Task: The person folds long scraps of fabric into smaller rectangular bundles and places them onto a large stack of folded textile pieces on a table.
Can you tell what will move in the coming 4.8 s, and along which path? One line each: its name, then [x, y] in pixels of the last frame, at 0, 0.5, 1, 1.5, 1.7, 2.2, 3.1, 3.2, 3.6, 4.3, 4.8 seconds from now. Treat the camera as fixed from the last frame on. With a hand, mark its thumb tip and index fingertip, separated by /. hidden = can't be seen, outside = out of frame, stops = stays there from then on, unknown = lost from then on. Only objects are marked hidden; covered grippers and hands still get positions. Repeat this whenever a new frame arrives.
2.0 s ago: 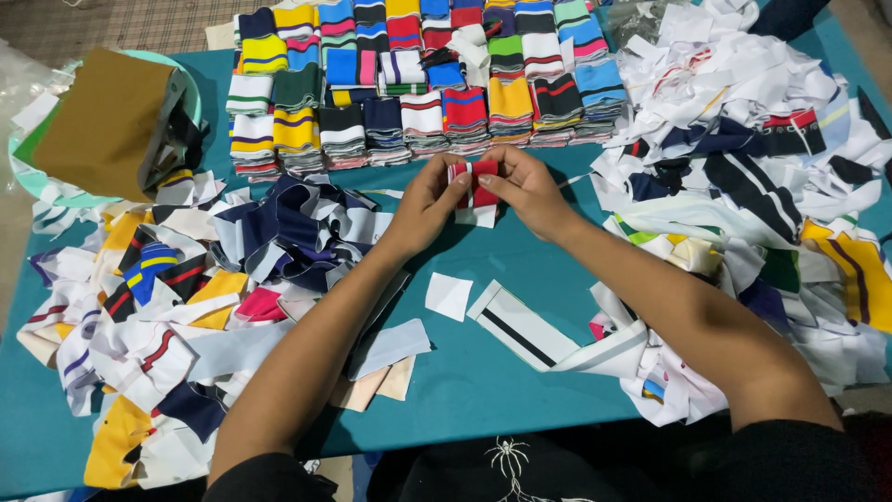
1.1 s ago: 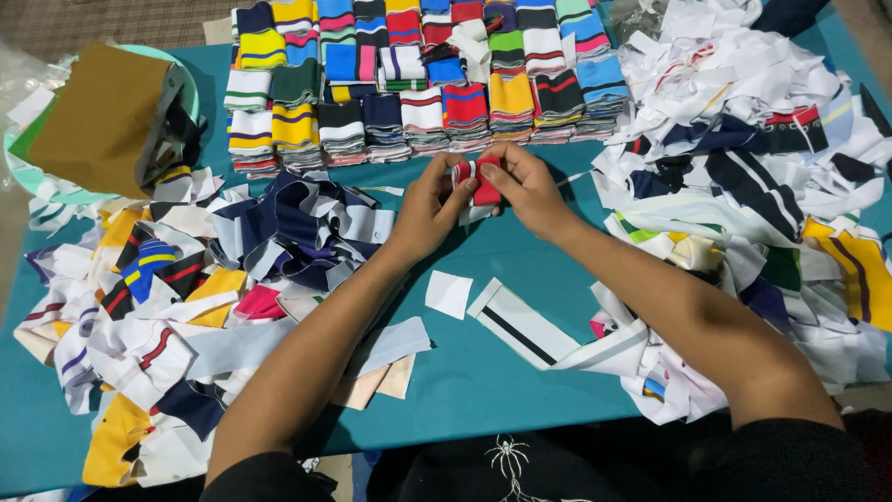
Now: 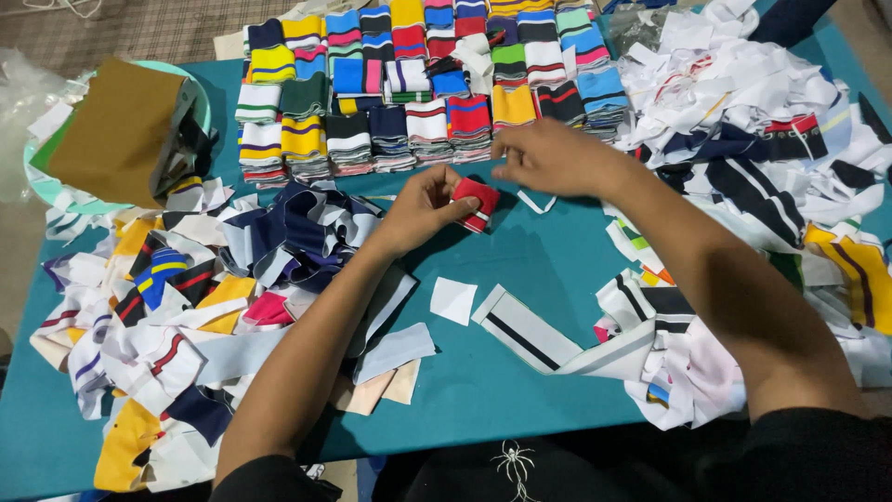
red fabric bundle with white stripes: [475, 204] [466, 191] [459, 194] [448, 181] [446, 180] [448, 179] [464, 184] [464, 183] [462, 179] [466, 179] [471, 185]
small black thread snips with red handle: [443, 66] [443, 66] [451, 41] [497, 186] [492, 201] [492, 198] [501, 196] stops
small white fabric scrap: [475, 60] [472, 59] [468, 58] [511, 239] [508, 246] [508, 246] [512, 239] stops
left hand: [477, 202]/[469, 195] [459, 186]/[471, 178] [465, 194]/[467, 182] [462, 175]/[456, 163] [458, 170]/[450, 159] [456, 171]/[450, 160] [475, 177]/[463, 165] [474, 177]/[464, 165] [471, 174]/[461, 161] [476, 173]/[464, 161] [484, 180]/[472, 165]
right hand: [498, 170]/[495, 163] [474, 65]/[446, 36] [469, 58]/[464, 34] [512, 188]/[493, 202] [511, 198]/[489, 216] [512, 199]/[488, 211] [515, 189]/[494, 210] [515, 189]/[495, 211] [521, 190]/[498, 209] [518, 188]/[492, 209] [519, 184]/[503, 214]

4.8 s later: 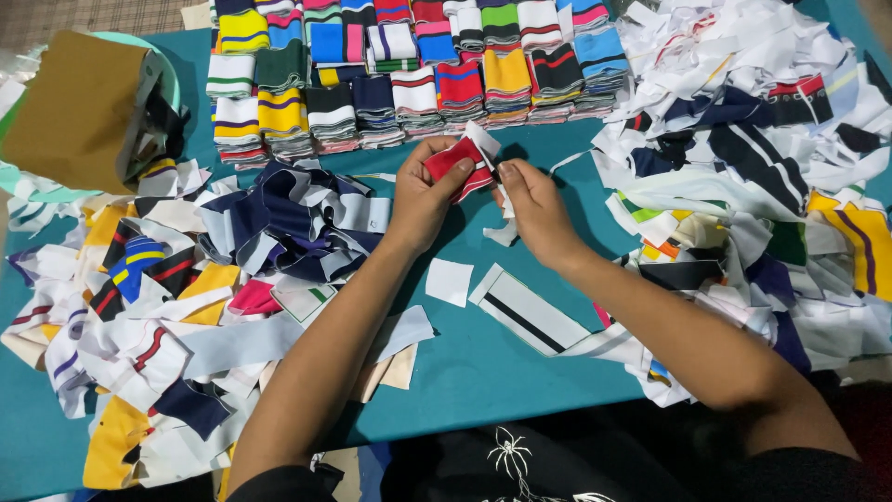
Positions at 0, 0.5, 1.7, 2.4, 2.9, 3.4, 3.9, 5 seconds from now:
small black thread snips with red handle: [493, 173] [495, 174] [499, 171] [501, 171] [501, 167] [500, 171] [507, 163] [677, 92]
small white fabric scrap: [505, 220] [505, 224] [510, 219] [513, 221] [514, 220] [514, 221] [519, 217] [629, 115]
left hand: [472, 162]/[459, 146] [470, 160]/[457, 145] [481, 168]/[469, 148] [486, 174]/[478, 154] [487, 176]/[480, 156] [481, 174]/[475, 153] [479, 172]/[472, 152] [456, 158]/[442, 141]
right hand: [508, 165]/[492, 196] [512, 167]/[492, 198] [510, 160]/[495, 198] [509, 159]/[498, 197] [510, 158]/[505, 196] [507, 159]/[503, 201] [518, 152]/[503, 184] [633, 83]/[638, 92]

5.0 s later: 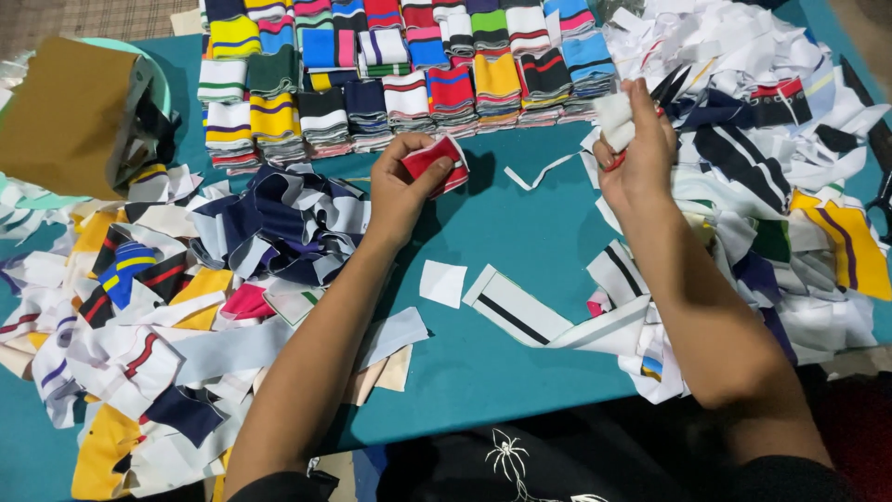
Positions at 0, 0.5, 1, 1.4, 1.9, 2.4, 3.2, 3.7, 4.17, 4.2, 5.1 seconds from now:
red fabric bundle with white stripes: [438, 165] [458, 180] [480, 191] [477, 192] [477, 196] [477, 195] [480, 191] [459, 156] [392, 60] [389, 63] [377, 91]
small black thread snips with red handle: [661, 98] [523, 169] [514, 183] [510, 188] [511, 186] [513, 184] [517, 179] [515, 165] [506, 172] stops
small white fabric scrap: [615, 120] [542, 171] [525, 191] [523, 193] [525, 195] [525, 192] [527, 198] [504, 191] stops
left hand: [446, 163]/[432, 147] [479, 186]/[455, 147] [475, 212]/[470, 180] [471, 205]/[466, 187] [473, 198]/[472, 182] [473, 195]/[476, 179] [471, 192]/[476, 177] [449, 157]/[451, 135] [385, 52]/[373, 46] [382, 58]/[370, 54] [373, 93]/[374, 84]
right hand: [617, 89]/[623, 98] [517, 159]/[520, 136] [499, 193]/[498, 178] [494, 198]/[493, 186] [496, 195]/[494, 187] [499, 194]/[493, 181] [498, 188]/[494, 179] [509, 166]/[506, 155] [506, 172]/[505, 162] [505, 173]/[504, 163] [505, 171]/[506, 152]

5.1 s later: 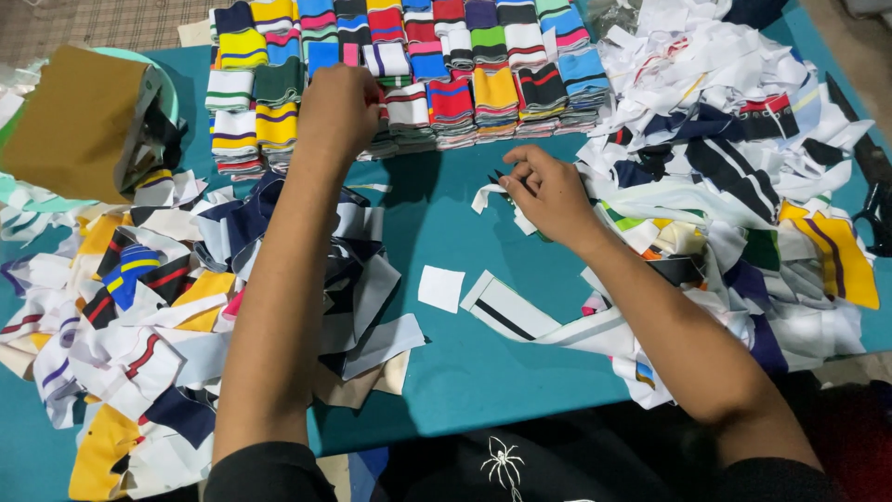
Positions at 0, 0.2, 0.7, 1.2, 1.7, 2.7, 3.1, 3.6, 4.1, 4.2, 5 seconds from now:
red fabric bundle with white stripes: [381, 100] [378, 110] [374, 121] stops
small black thread snips with red handle: [502, 179] [500, 178] [491, 184] [488, 211] [487, 202] [494, 200] [492, 201] [493, 196] [537, 238] [551, 252] [551, 252]
small white fabric scrap: [502, 199] [499, 198] [492, 193] [495, 219] [496, 210] [497, 214] [494, 214] [495, 210] [539, 232] stops
long white strip with green stripes: hidden hidden hidden hidden hidden hidden hidden [323, 291] [484, 206] [476, 198] [565, 117]
left hand: [375, 103]/[377, 94] [377, 111]/[380, 103] [455, 212]/[463, 204] [453, 237]/[459, 230] [467, 225]/[470, 220] [303, 251]/[298, 224] [315, 310]/[295, 257] [270, 298]/[286, 310] [478, 198]/[492, 174] [491, 175]/[502, 152] [432, 218]/[417, 224]
right hand: [504, 180]/[505, 162] [504, 179]/[505, 161] [499, 209]/[494, 194] [495, 230]/[492, 223] [502, 216]/[501, 211] [498, 215]/[501, 211] [497, 213]/[498, 209] [496, 210]/[500, 204] [475, 212]/[473, 211] [484, 196]/[479, 202] outside

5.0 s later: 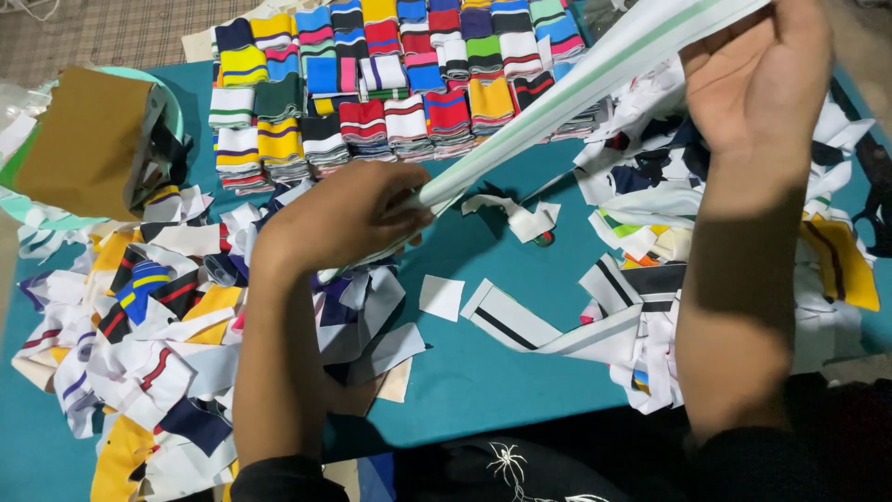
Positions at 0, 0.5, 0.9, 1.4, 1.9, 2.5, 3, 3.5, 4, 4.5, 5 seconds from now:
long white strip with green stripes: [557, 109] [599, 129] [535, 170] [515, 199] [514, 184] [499, 175] [495, 171] [493, 157] [487, 132] [502, 160] [494, 156]
left hand: [428, 214]/[412, 220] [505, 258]/[508, 182] [545, 209]/[540, 124] [524, 176]/[526, 168] [515, 181]/[513, 155] [489, 140]/[495, 140] [484, 136]/[496, 136] [484, 137]/[484, 142] [490, 152]/[492, 122] [469, 156]/[494, 151] [486, 147]/[485, 135]
right hand: outside outside [554, 140]/[534, 138] [534, 184]/[526, 140] [528, 146]/[534, 149] [507, 137]/[497, 145] [503, 141]/[501, 148] [499, 152]/[490, 140] [498, 150]/[488, 132] [513, 142]/[501, 136] [512, 127]/[487, 87]

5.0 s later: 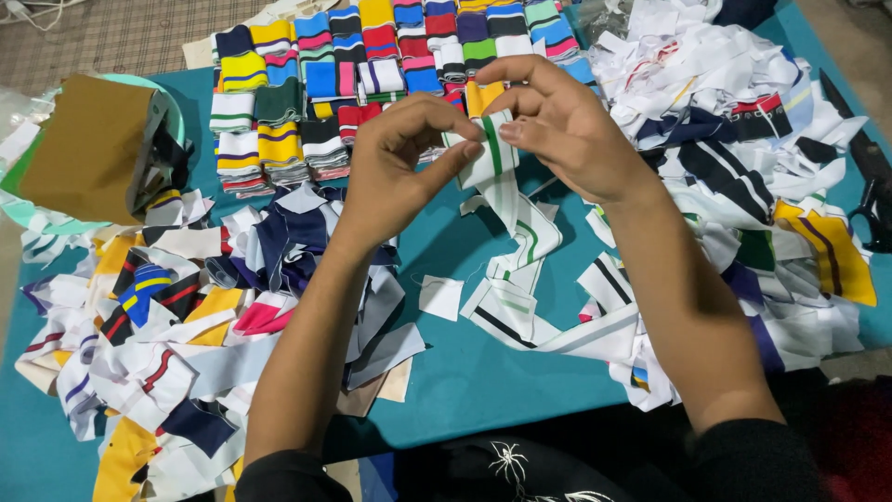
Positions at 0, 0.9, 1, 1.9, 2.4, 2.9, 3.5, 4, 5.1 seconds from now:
long white strip with green stripes: [488, 156] [478, 123] [479, 116] [485, 144] [486, 125] [489, 123] [491, 159] [495, 154] [491, 168]
left hand: [479, 147]/[478, 135] [482, 147]/[482, 108] [478, 147]/[481, 108] [485, 142]/[483, 105] [486, 147]/[486, 115] [474, 145]/[488, 120] [457, 140]/[488, 142] [492, 152]/[486, 102] [456, 151]/[484, 140]
right hand: [505, 127]/[480, 89] [484, 135]/[467, 101] [489, 135]/[471, 100] [490, 134]/[480, 119] [489, 138]/[472, 111] [503, 144]/[487, 112] [534, 124]/[505, 123] [505, 136]/[502, 126] [523, 137]/[499, 131]

